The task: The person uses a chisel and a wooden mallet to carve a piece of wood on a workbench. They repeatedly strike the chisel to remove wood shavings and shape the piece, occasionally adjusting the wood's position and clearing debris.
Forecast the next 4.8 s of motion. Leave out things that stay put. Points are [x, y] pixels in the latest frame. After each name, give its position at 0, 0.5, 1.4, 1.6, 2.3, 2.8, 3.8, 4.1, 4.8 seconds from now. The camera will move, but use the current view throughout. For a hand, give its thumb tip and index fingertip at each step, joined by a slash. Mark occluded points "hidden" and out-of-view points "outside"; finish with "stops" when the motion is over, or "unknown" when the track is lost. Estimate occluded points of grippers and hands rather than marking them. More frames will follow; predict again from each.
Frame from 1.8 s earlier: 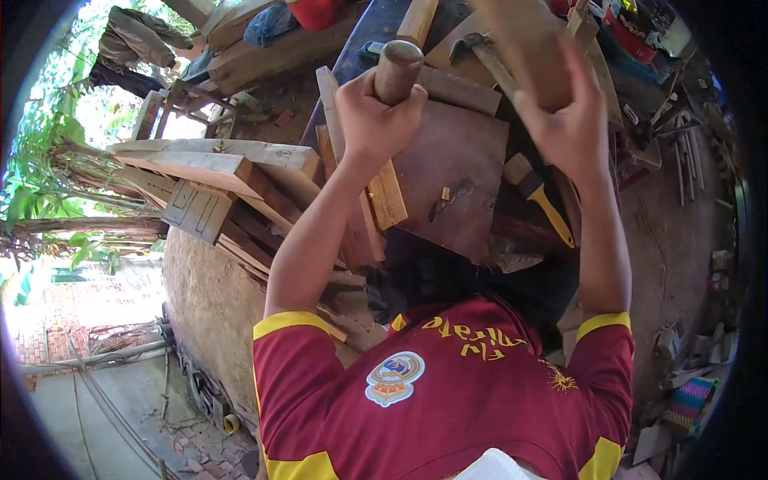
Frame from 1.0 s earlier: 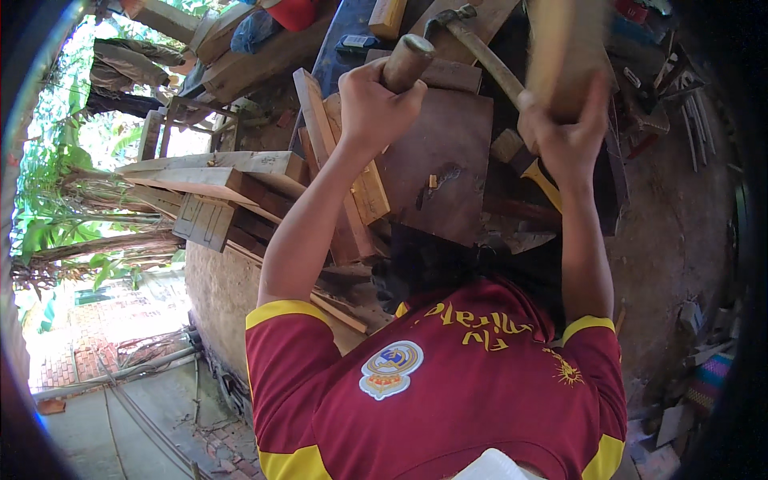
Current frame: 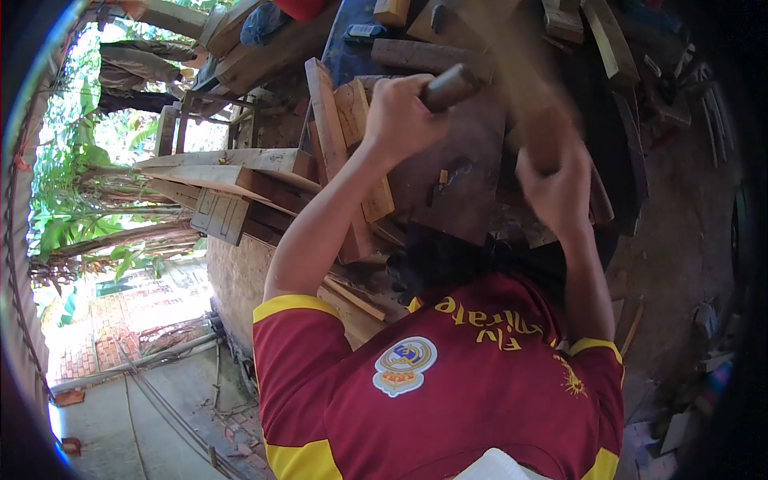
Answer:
wood-handled chisel: [422, 101] [274, 109] [341, 85] [356, 85] [415, 92] [432, 88] [253, 282] [414, 307] [463, 279]
thick wooden block mallet: [526, 78] [614, 112] [558, 38] [524, 39] [515, 64] [606, 87] [467, 102] [455, 109] [466, 135]
left hand: [447, 107]/[438, 93] [293, 77]/[285, 96] [377, 76]/[364, 87] [391, 77]/[378, 93] [444, 97]/[431, 90] [452, 98]/[443, 88] [227, 289]/[234, 301] [458, 300]/[440, 304] [499, 298]/[487, 259]
right hand: [536, 150]/[562, 94] [586, 172]/[630, 136] [527, 99]/[575, 41] [519, 89]/[539, 18] [532, 137]/[552, 78] [555, 159]/[588, 114] [509, 151]/[496, 94] [493, 152]/[484, 97] [464, 293]/[461, 259]

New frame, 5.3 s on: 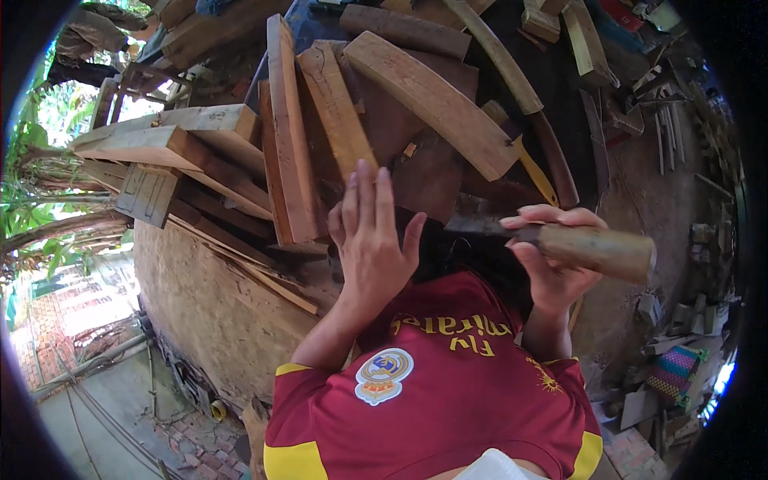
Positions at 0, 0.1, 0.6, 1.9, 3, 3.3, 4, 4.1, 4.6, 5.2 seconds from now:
wood-handled chisel: [542, 238] [562, 231] [546, 260] [489, 231] [515, 251] [502, 231] [529, 233] [511, 241] [497, 271] [515, 298]
yellowish wood piece with drawn pattern: [338, 114] [361, 124] [389, 156] [389, 154] [388, 157] [394, 153] [395, 152] [391, 153] [387, 154] [382, 161]
left hand: [418, 217]/[387, 173] [439, 236]/[426, 189] [380, 183]/[376, 151] [366, 178]/[376, 148] [363, 176]/[371, 147] [361, 165]/[374, 141] [390, 128]/[354, 96] [386, 128]/[353, 97] [371, 128]/[347, 99] [370, 134]/[352, 95]
right hand: [514, 248]/[565, 212] [534, 243]/[588, 217] [583, 285]/[586, 264] [507, 262]/[521, 238] [537, 275]/[548, 257] [520, 258]/[533, 237] [552, 314]/[567, 244] [536, 336]/[540, 259] [494, 307]/[499, 253] [515, 320]/[516, 286]

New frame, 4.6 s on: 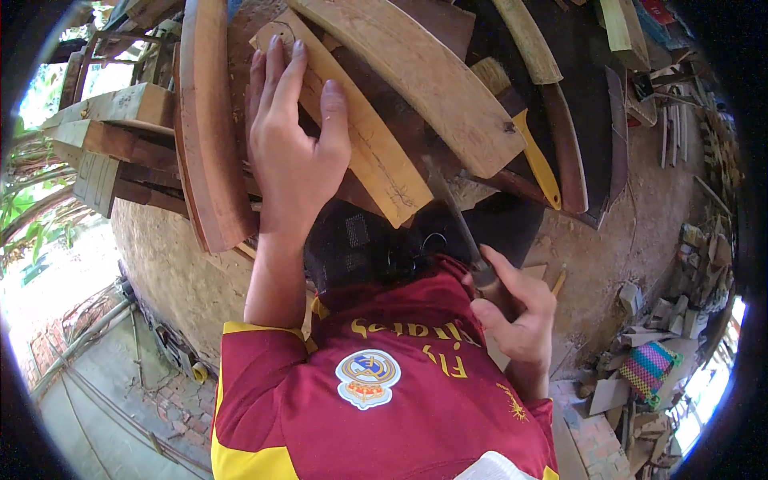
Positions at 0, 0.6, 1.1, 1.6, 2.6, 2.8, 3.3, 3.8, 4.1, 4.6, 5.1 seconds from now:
wood-handled chisel: [480, 269] [498, 305] [502, 298] [496, 282] [486, 237] [482, 201] [482, 190] [478, 300] [474, 282] [435, 239] [493, 282]
thick wooden block mallet: [418, 72] [418, 72] [418, 72] [418, 72] [418, 72] [431, 61] [460, 32] stops
yellowish wood piece with drawn pattern: [350, 118] [341, 130] [342, 127] [336, 121] [343, 118] [345, 117] [342, 134] [326, 164] [329, 160] [335, 160] [347, 163]
left hand: [330, 85]/[301, 49] [326, 94]/[304, 43] [322, 96]/[304, 42] [319, 91]/[300, 38] [327, 96]/[310, 42] [328, 98]/[312, 43] [323, 102]/[309, 58] [291, 76]/[257, 48] [292, 74]/[256, 48] [299, 72]/[254, 41] [304, 76]/[263, 41]
right hand: [473, 310]/[486, 249] [495, 327]/[501, 296] [506, 324]/[506, 291] [504, 318]/[501, 276] [496, 278]/[496, 229] [486, 238]/[494, 185] [494, 258]/[505, 190] [488, 343]/[491, 303] [485, 328]/[487, 284] [452, 294]/[452, 241] [503, 330]/[504, 285]

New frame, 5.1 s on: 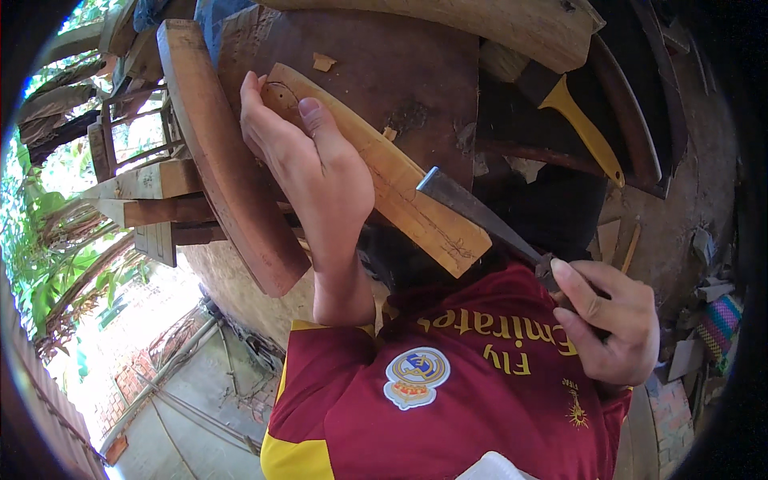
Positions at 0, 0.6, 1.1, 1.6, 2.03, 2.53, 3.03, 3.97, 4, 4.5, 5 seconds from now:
wood-handled chisel: [545, 266] [525, 259] [520, 257] [527, 256] [513, 237] [481, 203] [474, 199] [518, 247] [514, 242] [475, 201] [488, 216]
left hand: [307, 100]/[256, 80] [299, 98]/[244, 77] [306, 98]/[249, 75] [309, 106]/[271, 74] [311, 106]/[277, 71] [310, 101]/[279, 65] [314, 98]/[282, 55] [306, 102]/[271, 78] [308, 100]/[274, 76] [319, 101]/[283, 74] [313, 94]/[281, 68]
right hand: [561, 316]/[554, 271] [544, 309]/[538, 265] [536, 302]/[531, 257] [538, 296]/[532, 249] [532, 285]/[521, 232] [507, 258]/[492, 197] [505, 252]/[483, 193] [526, 286]/[518, 234] [525, 284]/[517, 231] [494, 251]/[480, 184] [510, 262]/[494, 205]

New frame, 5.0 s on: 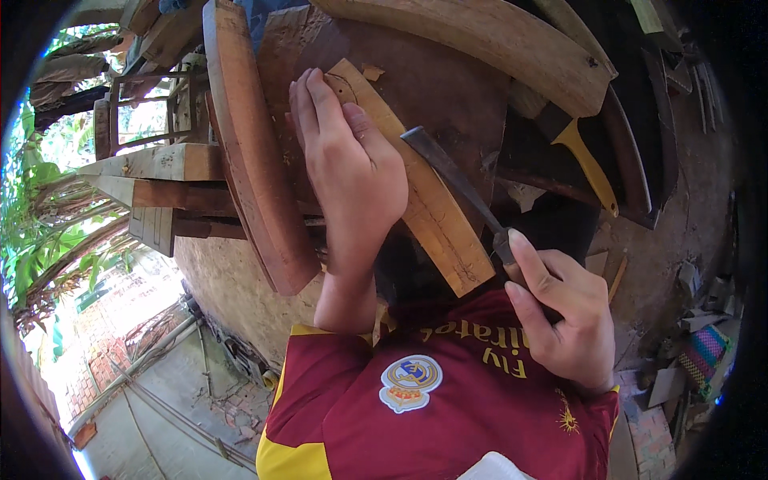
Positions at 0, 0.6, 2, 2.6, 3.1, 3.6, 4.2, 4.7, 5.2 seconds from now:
wood-handled chisel: [502, 238] [493, 210] [496, 205] [504, 222] [484, 200] [471, 181] [428, 147] [492, 208] [512, 233]
yellowish wood piece with drawn pattern: [406, 175] [418, 177] [417, 163] [420, 168] [415, 163] [414, 161] [413, 166] [424, 166] [424, 166]
left hand: [350, 102]/[320, 72] [357, 103]/[322, 72] [359, 96]/[324, 69] [361, 97]/[326, 66] [353, 96]/[318, 66] [352, 94]/[321, 64] [367, 102]/[329, 66] stops
right hand: [517, 281]/[510, 229] [510, 265]/[501, 210] [519, 252]/[510, 202] [516, 265]/[511, 215] [511, 264]/[506, 196] [491, 230]/[493, 175] [466, 209]/[457, 153] [506, 256]/[511, 199] [521, 273]/[526, 221]

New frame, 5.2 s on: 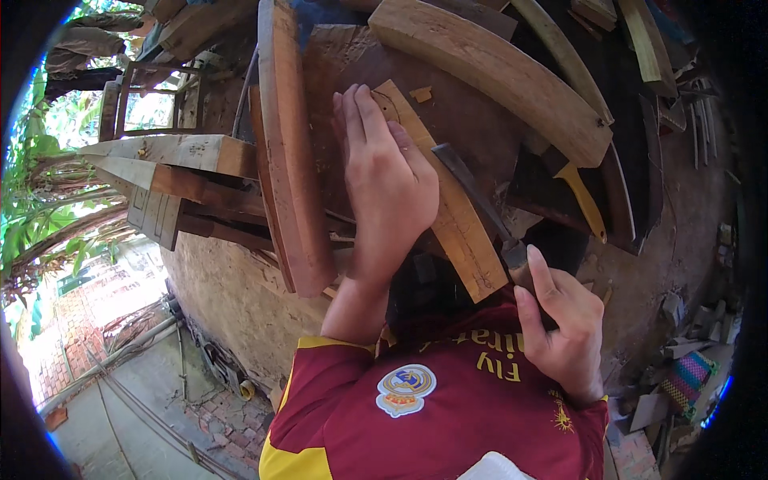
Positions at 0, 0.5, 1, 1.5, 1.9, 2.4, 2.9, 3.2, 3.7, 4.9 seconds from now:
wood-handled chisel: [514, 252] [508, 242] [499, 230] [458, 177] [485, 208] [468, 171] [486, 194] [494, 213] [490, 205] [475, 178]
left hand: [392, 121]/[365, 85] [389, 118]/[360, 84] [382, 121]/[345, 87] [392, 124]/[356, 86] [389, 120]/[359, 84] [390, 118]/[361, 83] [390, 119]/[360, 84] [390, 120]/[355, 84] stops
right hand: [520, 288]/[527, 241] [516, 278]/[524, 232] [511, 264]/[513, 222] [481, 223]/[477, 175] [500, 251]/[500, 203] [488, 214]/[488, 168] [506, 238]/[503, 187] [503, 245]/[502, 195] [499, 237]/[502, 194] [501, 222]/[492, 168]

